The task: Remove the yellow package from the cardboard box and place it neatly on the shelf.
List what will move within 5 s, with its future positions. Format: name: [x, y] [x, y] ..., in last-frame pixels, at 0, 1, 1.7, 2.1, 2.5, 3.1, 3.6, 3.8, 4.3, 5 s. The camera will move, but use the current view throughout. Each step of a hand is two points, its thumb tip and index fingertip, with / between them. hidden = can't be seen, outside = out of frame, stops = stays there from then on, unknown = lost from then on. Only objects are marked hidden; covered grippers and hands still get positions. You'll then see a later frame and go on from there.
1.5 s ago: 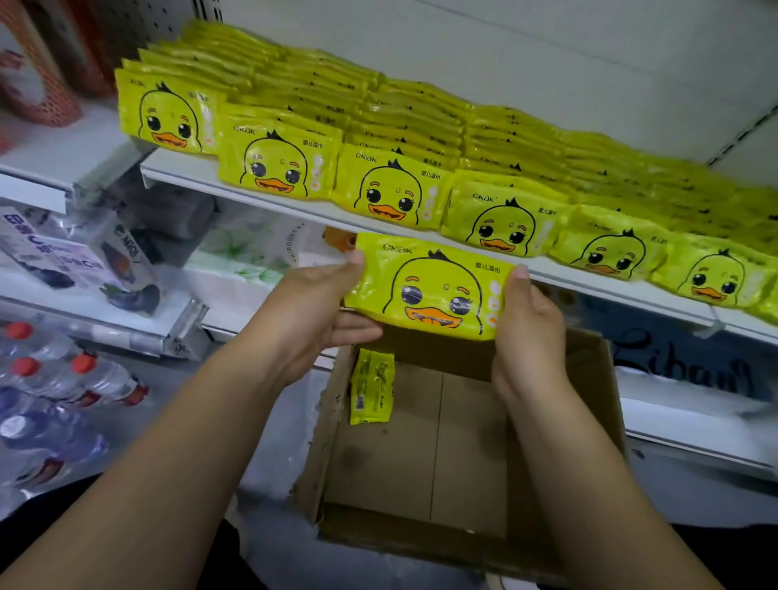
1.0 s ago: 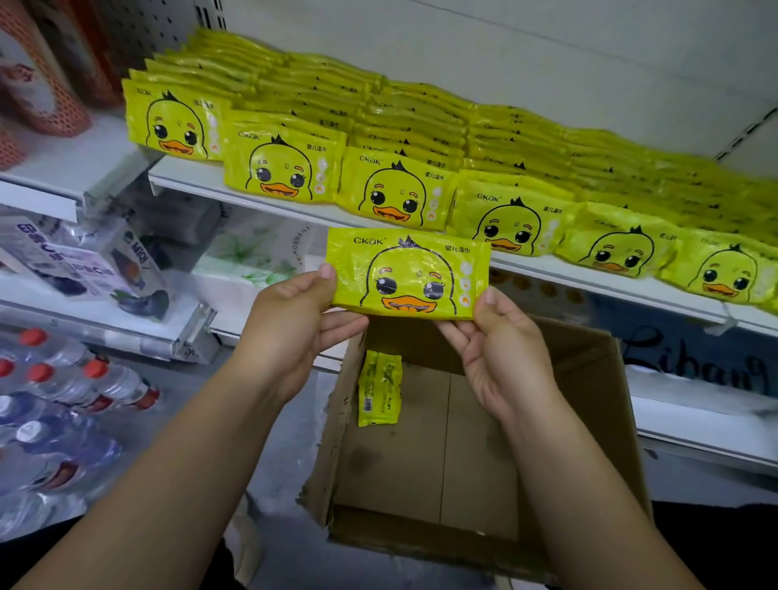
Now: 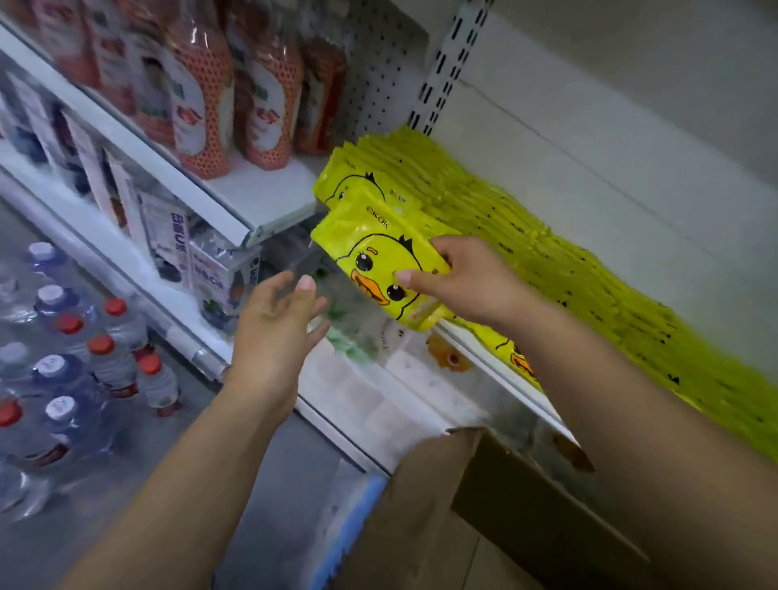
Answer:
yellow duck wipes pack: [383, 259] [347, 205] stops
yellow duck wipes pack: [415, 525] [415, 525] [415, 525] [419, 514] [418, 520] outside outside outside outside [642, 505]
left hand: [306, 280]/[298, 273] [326, 273]/[307, 269] [484, 448]/[450, 437] [478, 487]/[466, 479] [477, 484]/[462, 477] [578, 542]/[562, 492] outside/[638, 589] [601, 552]/[605, 562] [573, 478]/[556, 501] [553, 467]/[561, 469]
right hand: [388, 276]/[422, 284] [367, 212]/[394, 181] [495, 483]/[487, 498] [421, 526]/[415, 538] [410, 526]/[406, 534] outside/[613, 577] outside outside outside/[717, 586] [704, 561]/[680, 516]

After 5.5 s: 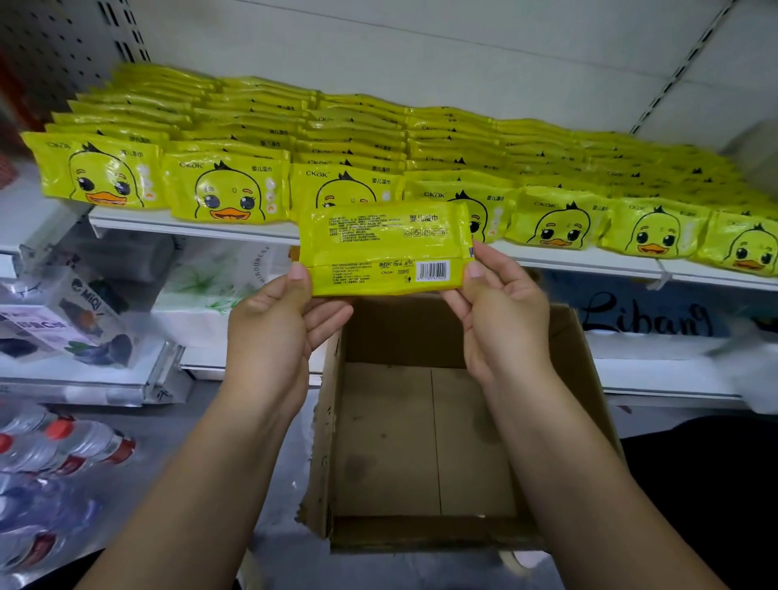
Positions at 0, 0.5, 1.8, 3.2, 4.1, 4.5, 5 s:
yellow duck wipes pack: [385, 248] [318, 254] [188, 250] [92, 185] [107, 163] [113, 168] [133, 167]
left hand: [299, 269]/[319, 268] [256, 252]/[287, 246] [121, 239]/[142, 252] [89, 199]/[32, 152] [116, 179]/[55, 131] [101, 169]/[75, 132] [123, 168]/[102, 139]
right hand: [466, 270]/[472, 248] [423, 271]/[424, 255] [190, 252]/[190, 237] [97, 203]/[89, 128] [133, 185]/[113, 102] [133, 193]/[131, 96] [153, 191]/[146, 102]

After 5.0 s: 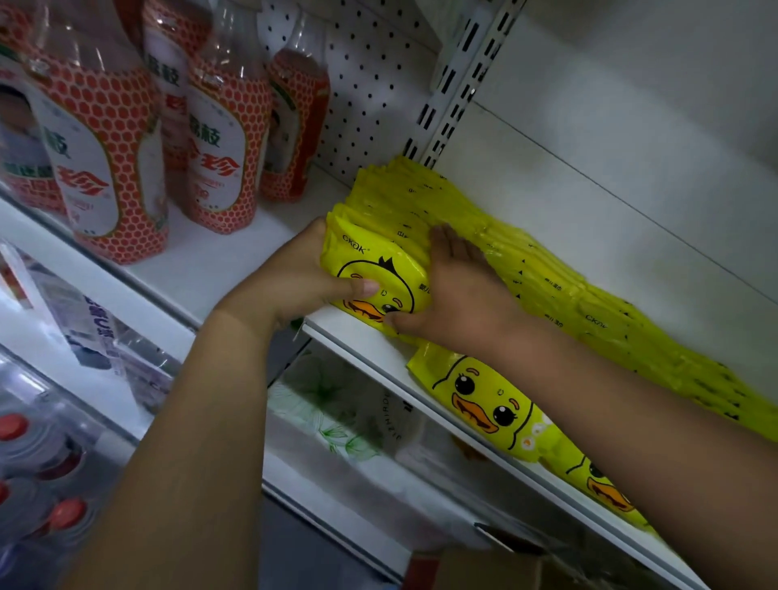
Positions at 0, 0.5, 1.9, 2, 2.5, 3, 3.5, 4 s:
yellow duck wipes pack: [374, 277] [357, 292] [368, 301] [365, 299] [387, 301] [344, 280] stops
yellow duck wipes pack: [480, 397] [480, 397] [480, 397] [480, 397] [505, 406] [502, 377] [498, 361] [524, 369]
left hand: [380, 289]/[361, 233] [348, 106]/[342, 135] [380, 150]/[404, 185] [363, 150]/[372, 176] [470, 298]/[419, 210] [505, 402]/[518, 301] [501, 391]/[512, 296] [548, 426]/[556, 307]
right hand: [385, 319]/[434, 222] [376, 310]/[435, 207] [400, 322]/[454, 227] [400, 321]/[453, 226] [499, 433]/[553, 304] [520, 422]/[571, 308] [513, 398]/[563, 313] [578, 446]/[626, 326]

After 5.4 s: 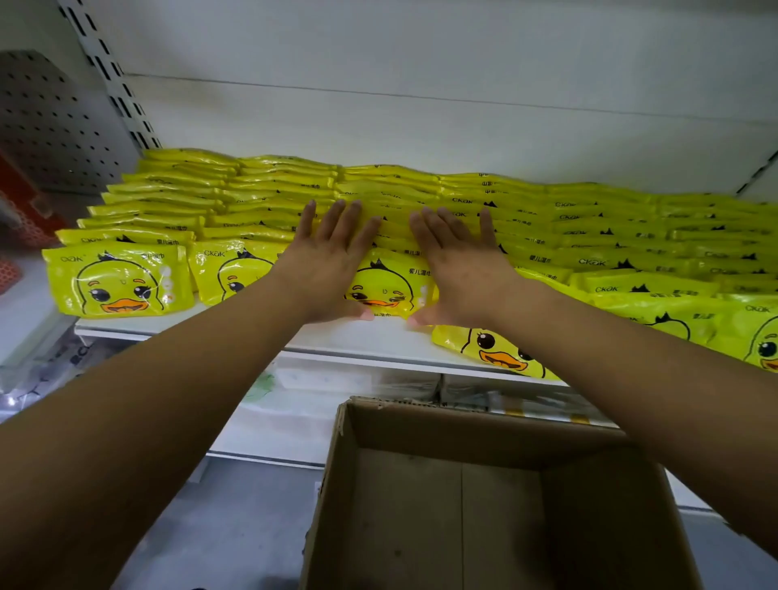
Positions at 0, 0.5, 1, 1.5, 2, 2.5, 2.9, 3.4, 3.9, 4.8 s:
yellow duck wipes pack: [379, 286] [388, 288] [363, 285] stops
yellow duck wipes pack: [504, 341] [504, 341] [501, 319] [502, 304] [505, 297] stops
yellow duck wipes pack: [656, 322] [656, 322] [656, 322] [656, 322] [656, 322] [642, 328] [626, 313] [612, 302] [557, 293] [557, 293]
yellow duck wipes pack: hidden outside outside outside outside outside outside outside [745, 334] [737, 303]
left hand: [373, 308]/[370, 211] [424, 333]/[406, 215] [478, 334]/[495, 245] [481, 320]/[495, 229] [505, 332]/[500, 220] [622, 358]/[616, 242] [619, 336]/[608, 231] [603, 325]/[607, 225] [758, 360]/[739, 241] [698, 336]/[704, 246]
right hand: [408, 323]/[416, 213] [452, 325]/[476, 199] [504, 354]/[525, 240] [506, 336]/[521, 228] [548, 349]/[571, 217] [646, 376]/[665, 249] [639, 353]/[660, 228] [629, 330]/[660, 231] [767, 377]/outside [757, 340]/outside

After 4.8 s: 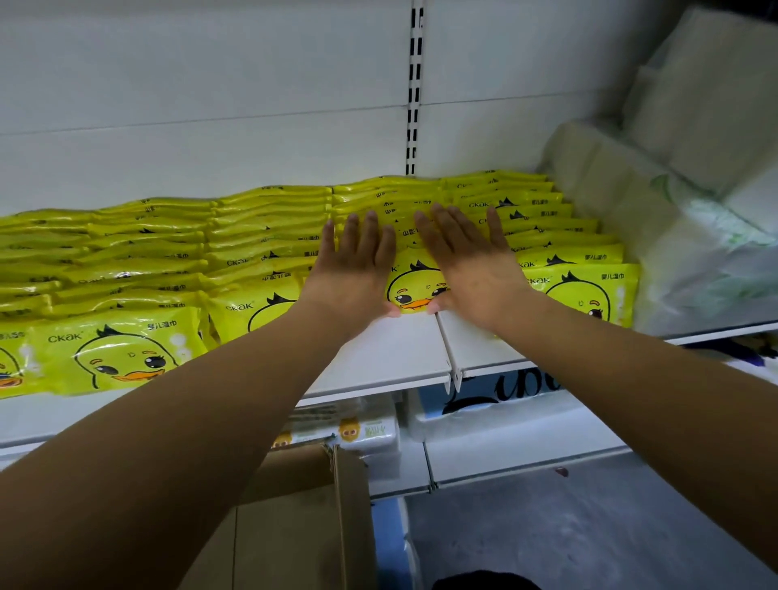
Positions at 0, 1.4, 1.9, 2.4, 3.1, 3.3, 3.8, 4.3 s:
yellow duck wipes pack: [119, 350] hidden hidden hidden [157, 345] [163, 341] [93, 366] [93, 366]
yellow duck wipes pack: [255, 310] [255, 310] [255, 310] [255, 310] [282, 306] [281, 305] [257, 324] [257, 324]
yellow duck wipes pack: [583, 294] [526, 268] [528, 269] [553, 264] stops
left hand: [386, 324]/[370, 235] [521, 289]/[508, 196] [505, 290]/[506, 201] [403, 332]/[362, 230] [161, 367]/[140, 264] [163, 362]/[143, 262] [116, 394]/[53, 275] [46, 541]/outside
right hand: [436, 315]/[424, 216] [565, 314]/[549, 204] [570, 297]/[542, 193] [462, 337]/[479, 223] [266, 333]/[240, 248] [267, 333]/[244, 246] [220, 371]/[222, 255] [192, 516]/[223, 380]

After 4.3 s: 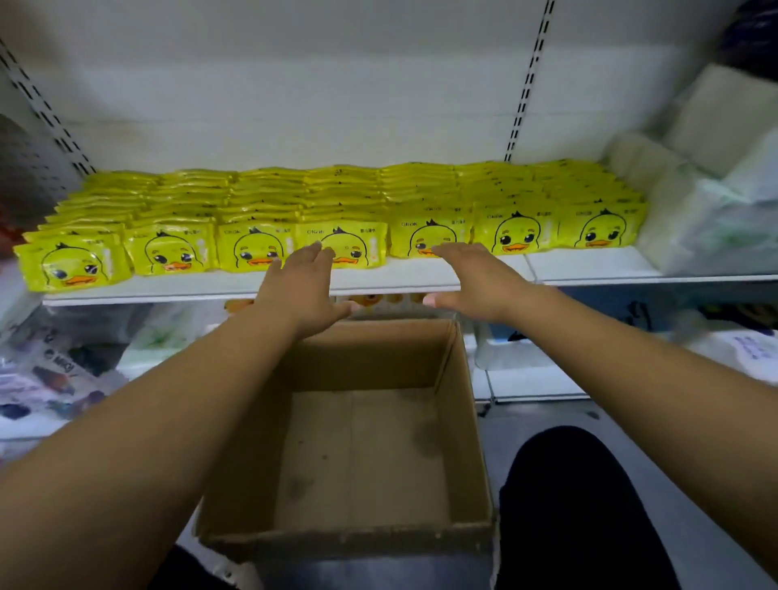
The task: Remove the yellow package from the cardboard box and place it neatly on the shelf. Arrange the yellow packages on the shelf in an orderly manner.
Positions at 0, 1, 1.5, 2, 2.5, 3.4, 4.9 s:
open cardboard box: [353, 438] [363, 472] [246, 480] outside outside hidden hidden
left hand: [357, 302]/[330, 244] [190, 458]/[193, 482] outside unknown
right hand: [425, 298]/[433, 245] [467, 411]/[477, 421] [349, 329]/[366, 341] outside unknown

